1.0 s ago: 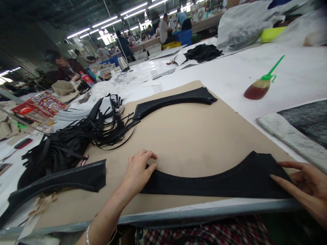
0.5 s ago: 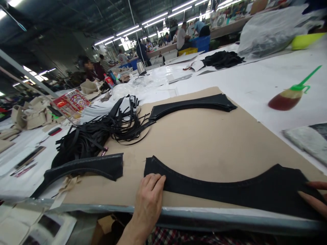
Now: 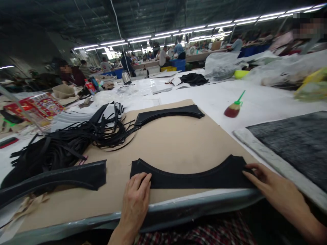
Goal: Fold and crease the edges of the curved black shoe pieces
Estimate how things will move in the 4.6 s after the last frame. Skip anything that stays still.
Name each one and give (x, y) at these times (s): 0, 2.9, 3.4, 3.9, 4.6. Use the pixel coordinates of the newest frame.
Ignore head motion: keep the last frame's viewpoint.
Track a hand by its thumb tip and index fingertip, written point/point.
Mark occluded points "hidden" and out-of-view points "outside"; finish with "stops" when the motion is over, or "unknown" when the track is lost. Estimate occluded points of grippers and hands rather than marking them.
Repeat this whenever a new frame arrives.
curved black shoe piece: (192, 180) (187, 176) (196, 174) (192, 173) (197, 175)
left hand: (148, 183)/(152, 174) (141, 169)/(142, 157) (159, 185)/(167, 172) (161, 188)/(167, 176) (157, 194)/(163, 184)

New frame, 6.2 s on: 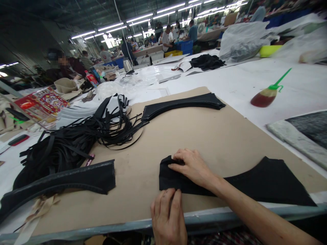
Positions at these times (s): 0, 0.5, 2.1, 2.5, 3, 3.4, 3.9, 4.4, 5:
curved black shoe piece: (232, 185) (209, 189) (215, 176) (205, 151) (220, 159) (216, 159) (214, 159) (216, 157) (227, 158)
left hand: (173, 202)/(179, 192) (155, 178)/(143, 169) (173, 160)/(166, 160) (159, 152)/(157, 149) (154, 171)/(158, 162) (153, 171)/(161, 168) (153, 173)/(159, 172) (150, 168)/(166, 161) (168, 164)/(176, 155)
right hand: (169, 165)/(175, 167) (184, 170)/(183, 169) (231, 177)/(222, 173) (242, 151)/(228, 153) (245, 171)/(229, 161) (242, 173)/(228, 162) (242, 176)/(228, 164) (232, 170)/(220, 158) (195, 165)/(185, 157)

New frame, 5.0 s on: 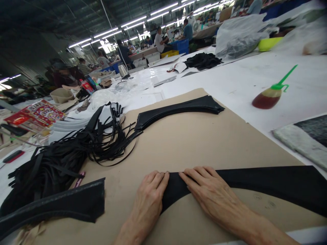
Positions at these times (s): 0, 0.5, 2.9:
left hand: (160, 185)/(170, 173) (156, 185)/(166, 174) (166, 182)/(163, 169)
right hand: (192, 185)/(180, 176) (185, 186)/(177, 175) (303, 175)/(283, 163)

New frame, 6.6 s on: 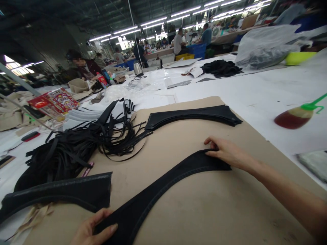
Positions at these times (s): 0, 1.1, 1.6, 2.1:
curved black shoe piece: (171, 176) (186, 178) (189, 174) (190, 175)

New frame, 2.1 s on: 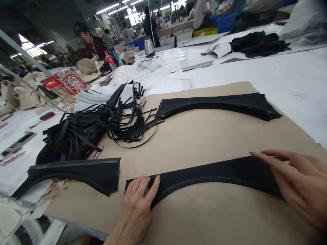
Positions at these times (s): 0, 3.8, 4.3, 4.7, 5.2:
curved black shoe piece: (207, 174) (249, 202) (250, 212) (246, 211) (208, 198)
right hand: (271, 171)/(252, 153) outside outside outside outside

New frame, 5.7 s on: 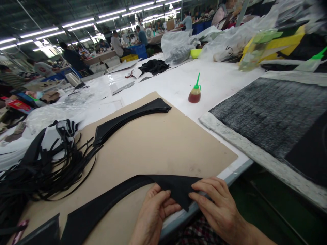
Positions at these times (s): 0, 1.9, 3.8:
curved black shoe piece: (125, 188) (135, 139) (153, 104)
left hand: (175, 191)/(165, 191) (92, 171)/(90, 170) (196, 129)/(197, 122)
right hand: (203, 196)/(191, 197) (174, 116)/(175, 118) outside

